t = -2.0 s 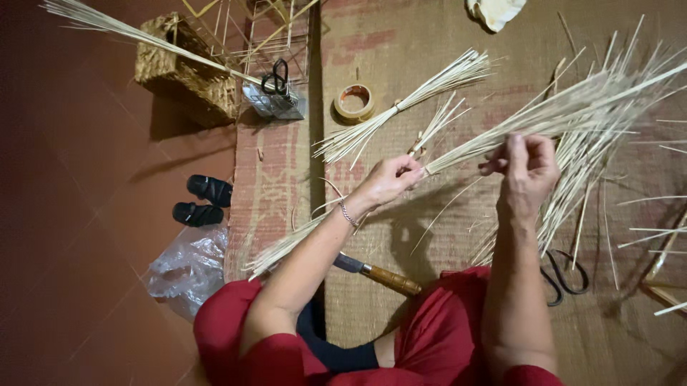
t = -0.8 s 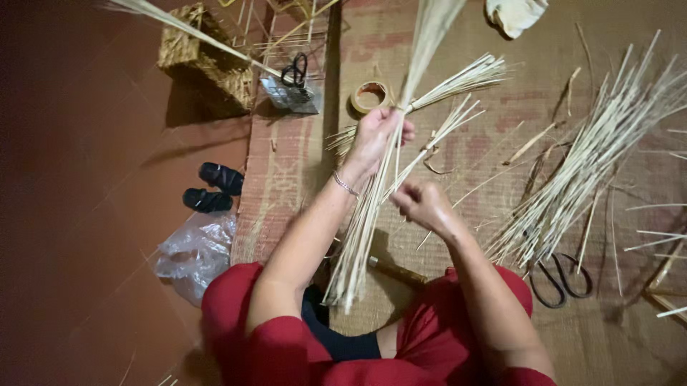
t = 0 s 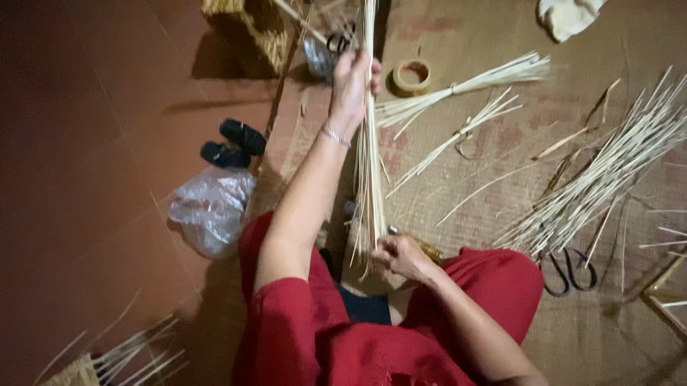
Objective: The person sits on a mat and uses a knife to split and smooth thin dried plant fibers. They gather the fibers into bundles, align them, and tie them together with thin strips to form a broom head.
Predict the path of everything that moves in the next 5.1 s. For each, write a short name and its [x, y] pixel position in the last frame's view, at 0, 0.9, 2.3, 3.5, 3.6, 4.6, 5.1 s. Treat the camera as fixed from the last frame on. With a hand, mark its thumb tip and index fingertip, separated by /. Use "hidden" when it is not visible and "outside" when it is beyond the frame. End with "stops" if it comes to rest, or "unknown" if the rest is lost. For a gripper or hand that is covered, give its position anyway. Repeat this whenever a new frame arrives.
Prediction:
long tied bundle of pale fibers: [368, 70] [337, 66] [472, 73] [480, 69] stops
large loose bunch of dried fibers: [596, 177] [596, 177] [596, 177] [613, 191] [613, 191] [628, 156] [627, 148]
curved brown binding strip: [562, 167] [562, 167] [562, 167] [562, 167] [562, 167] [590, 135] [588, 137]
long thin fiber strand: [488, 184] [488, 184] [488, 184] [561, 109] [565, 103] [647, 61] [669, 81]
left hand: [366, 51]/[370, 57] [324, 36]/[329, 46] [429, 115]/[422, 92] [476, 194]/[469, 183] [476, 195]/[467, 183] [525, 166]/[530, 167] [561, 153]/[548, 148]
right hand: [375, 253]/[381, 257] [380, 254]/[392, 253] [602, 185]/[661, 200] [594, 184]/[632, 189] [592, 182]/[636, 187] [618, 151]/[632, 145] [614, 143]/[611, 142]

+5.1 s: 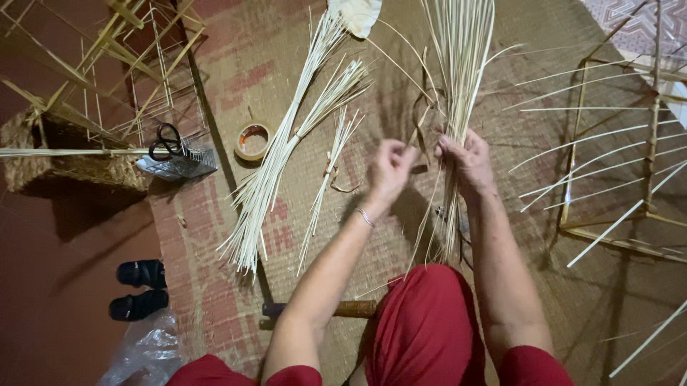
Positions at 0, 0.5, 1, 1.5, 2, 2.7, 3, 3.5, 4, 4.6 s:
large loose bunch of dried fibers: [456, 131] [456, 130] [447, 133] [463, 133] [481, 135] [506, 133] [498, 131] [485, 129] [298, 157] [254, 252]
curved brown binding strip: [421, 134] [403, 139] [388, 148] [407, 166] [371, 204] [209, 229] [288, 88] [415, 161] stops
left hand: [412, 151]/[401, 148] [378, 145]/[380, 143] [350, 155]/[348, 156] [369, 190]/[371, 192] [325, 220]/[324, 220] [188, 243]/[192, 247] [276, 112]/[284, 110] [401, 176]/[384, 149] [333, 148]/[333, 145] [281, 271]/[280, 248]
right hand: [442, 134]/[441, 129] [443, 140]/[444, 137] [440, 140]/[440, 146] [449, 136]/[449, 142] [470, 136]/[465, 138] [492, 126]/[494, 134] [479, 126]/[482, 134] [469, 129]/[463, 139] [305, 209]/[307, 199] [267, 295]/[260, 252]

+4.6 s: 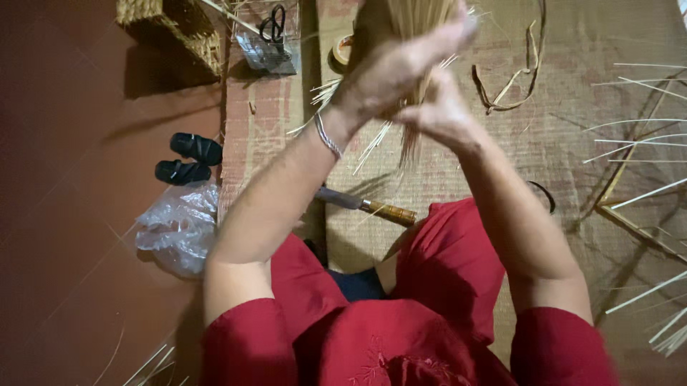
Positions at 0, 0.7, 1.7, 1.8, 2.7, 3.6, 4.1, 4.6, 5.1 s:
large loose bunch of dried fibers: [419, 43] [366, 49] [419, 24] [406, 33] [417, 52] [430, 54] [421, 69] [362, 61] [228, 95]
left hand: [450, 47]/[459, 26] [372, 19]/[401, 14] [418, 71]/[420, 57] [420, 28]/[418, 35] [453, 63]/[447, 51] [460, 47]/[449, 69] [452, 69]/[453, 82] [383, 56]/[394, 84] [240, 75]/[263, 93]
right hand: [386, 112]/[395, 73] [376, 98]/[379, 79] [404, 29]/[404, 21] [411, 41]/[382, 25] [398, 110]/[406, 80] [413, 116]/[411, 87] [404, 133]/[408, 106] [414, 134]/[444, 89] [416, 156]/[394, 148]

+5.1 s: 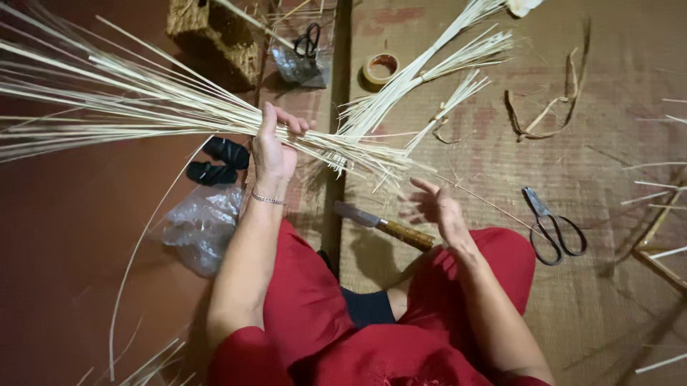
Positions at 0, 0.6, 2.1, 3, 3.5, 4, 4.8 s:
large loose bunch of dried fibers: [252, 122] [228, 132] [326, 136] [232, 133] [236, 127] [233, 134] [271, 133]
left hand: [264, 104]/[286, 121] [239, 115]/[255, 128] [353, 147]/[373, 145] [237, 114]/[248, 111] [246, 110]/[259, 109] [237, 113]/[250, 114] [286, 117]/[305, 115]
right hand: [434, 189]/[412, 177] [411, 203]/[403, 202] [560, 33]/[541, 21] [409, 218]/[404, 208] [442, 229]/[436, 229] [620, 228]/[615, 228] [401, 166]/[400, 167]

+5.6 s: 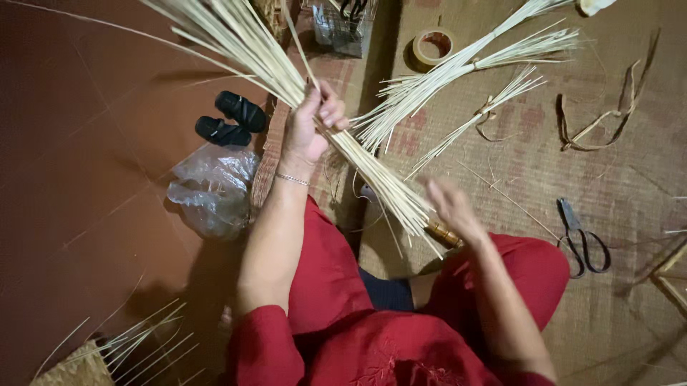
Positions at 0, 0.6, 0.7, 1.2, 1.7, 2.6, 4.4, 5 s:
large loose bunch of dried fibers: [298, 96] [306, 93] [311, 95] [302, 96] [279, 95] [263, 100] [277, 91] [311, 88]
left hand: [313, 81]/[328, 92] [321, 77]/[345, 72] [326, 78]/[349, 75] [314, 76]/[331, 75] [291, 76]/[310, 73] [273, 80]/[288, 75] [293, 74]/[311, 72] [333, 76]/[350, 75]
right hand: [431, 184]/[422, 177] [451, 196]/[446, 196] [445, 192]/[441, 193] [440, 180]/[443, 177] [429, 182]/[420, 183] [540, 185]/[529, 193] [650, 172]/[655, 155] [437, 153]/[430, 141]

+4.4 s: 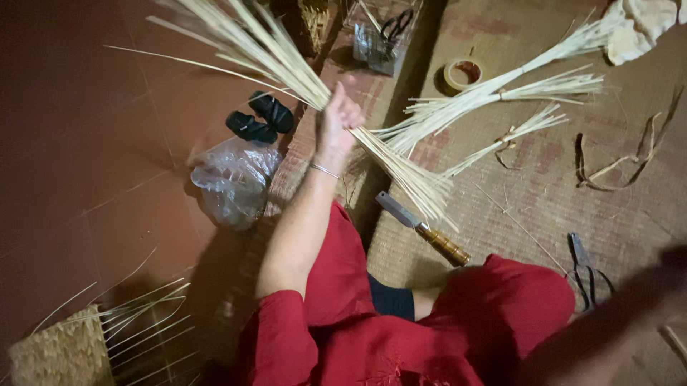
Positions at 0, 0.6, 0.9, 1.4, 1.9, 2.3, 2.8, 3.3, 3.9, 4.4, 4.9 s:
large loose bunch of dried fibers: [319, 96] [351, 99] [362, 100] [357, 102] [337, 107] [293, 114] [270, 114] [279, 99] [358, 103] [421, 131] [422, 135]
pale single fiber strand: hidden hidden hidden hidden [482, 198] [457, 197] [504, 122] [457, 140] [464, 126] hidden hidden
left hand: [337, 84]/[354, 85] [373, 91]/[389, 93] [382, 95]/[402, 99] [385, 103]/[392, 98] [367, 104]/[376, 98] [318, 107]/[327, 103] [282, 102]/[296, 95] [285, 93]/[305, 85] [367, 96]/[387, 103] [430, 144]/[442, 162] [434, 153]/[450, 158]
right hand: [671, 226]/[679, 210] [462, 178]/[456, 165] [457, 185]/[450, 172] [439, 201]/[435, 197] [473, 209]/[483, 197] [470, 191]/[466, 188] [513, 117]/[522, 110] [441, 146]/[447, 145] [477, 133]/[476, 133] [511, 86]/[504, 76] [526, 91]/[509, 82]

